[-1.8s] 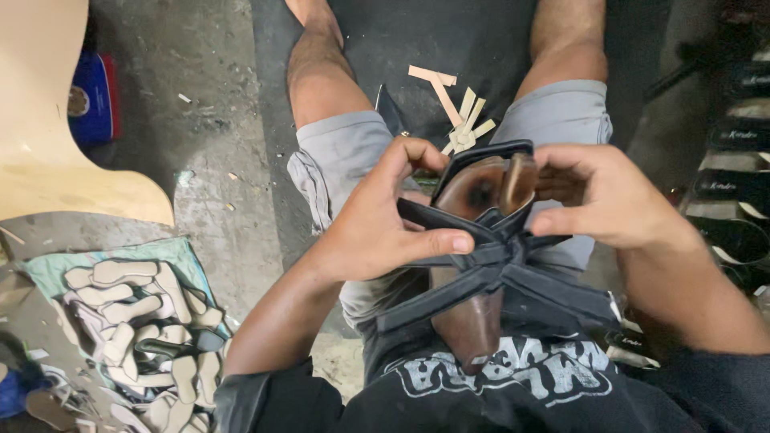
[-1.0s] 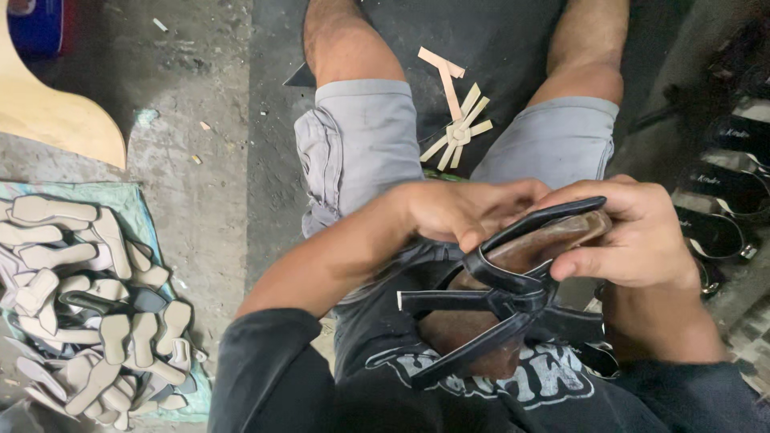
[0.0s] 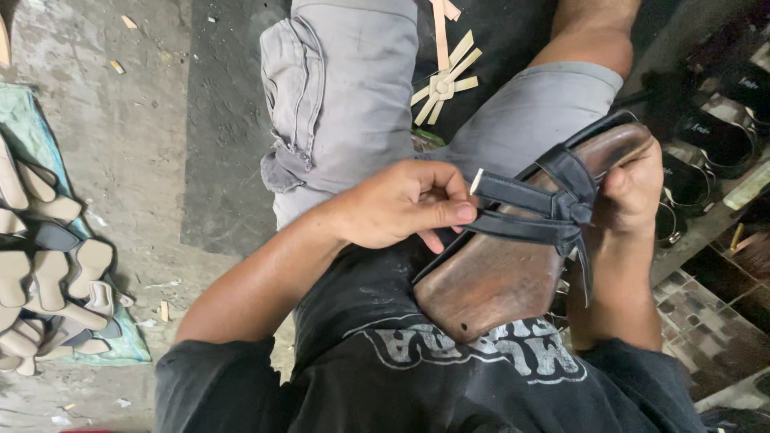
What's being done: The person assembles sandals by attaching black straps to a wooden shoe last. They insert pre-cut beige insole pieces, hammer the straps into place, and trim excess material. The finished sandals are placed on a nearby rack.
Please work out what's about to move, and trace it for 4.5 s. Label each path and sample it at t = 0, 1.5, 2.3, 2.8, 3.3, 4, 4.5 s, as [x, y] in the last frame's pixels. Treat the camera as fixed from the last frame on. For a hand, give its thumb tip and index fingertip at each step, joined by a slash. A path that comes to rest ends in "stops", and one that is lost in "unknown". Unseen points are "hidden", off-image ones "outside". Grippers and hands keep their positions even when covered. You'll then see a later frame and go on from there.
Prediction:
black strappy sandal: [541, 204] [514, 189] [400, 188] [426, 175] [427, 185] [540, 164] [445, 132]
brown wooden shoe last: [523, 247] [496, 212] [397, 212] [420, 207] [412, 217] [512, 163] [438, 99]
left hand: [473, 210]/[464, 214] [491, 246]/[471, 159] [369, 219]/[403, 144] [412, 235]/[428, 152] [389, 234]/[428, 162] [439, 192]/[448, 133] [404, 127]/[361, 55]
right hand: [614, 181]/[591, 153] [569, 156]/[568, 112] [461, 211]/[452, 221] [473, 177]/[463, 151] [495, 196]/[495, 195] [587, 188]/[580, 116] [534, 168]/[527, 174]

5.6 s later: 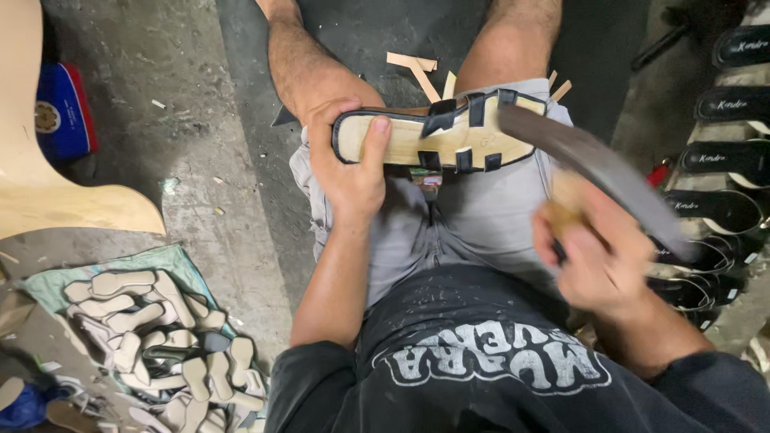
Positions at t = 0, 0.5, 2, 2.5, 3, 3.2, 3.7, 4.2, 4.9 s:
black strappy sandal: [436, 135] [440, 129] [439, 124] [441, 134] [438, 130] [459, 140] [478, 114] [466, 104] [456, 104]
brown wooden shoe last: [409, 113] hidden [424, 109] [403, 123] [359, 151] [393, 179] [440, 210] [437, 190] [444, 99]
hammer with wooden handle: [577, 198] [482, 170] [554, 204] [595, 150] [612, 112] hidden hidden hidden hidden
long beige insole strip: [425, 82] [425, 82] [425, 82] [425, 82] [425, 82] [425, 82] [425, 77] [478, 60] [477, 95]
left hand: [382, 120]/[354, 105] [390, 115]/[365, 102] [378, 110]/[354, 97] [380, 119]/[355, 105] [376, 130]/[350, 108] [396, 146]/[370, 136] [408, 149]/[379, 143] [406, 127]/[384, 120] [432, 104]/[408, 77]
right hand: [563, 223]/[546, 203] [497, 215]/[488, 181] [553, 231]/[561, 190] [588, 184]/[611, 130] [598, 138]/[612, 109] [535, 155]/[538, 138] [434, 106]/[439, 93] [501, 87]/[504, 81] [483, 135]/[489, 102]

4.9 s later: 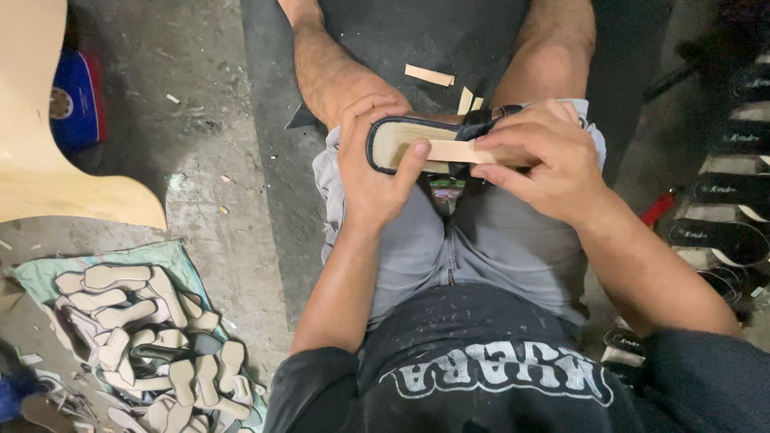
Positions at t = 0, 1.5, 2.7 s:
black strappy sandal: [448, 142] [256, 194] outside
brown wooden shoe last: [445, 119] [464, 198] [418, 138]
left hand: [422, 141]/[399, 112] [130, 246]/[187, 149] [425, 42]/[420, 24]
right hand: [475, 173]/[482, 142] [489, 264]/[478, 240] outside

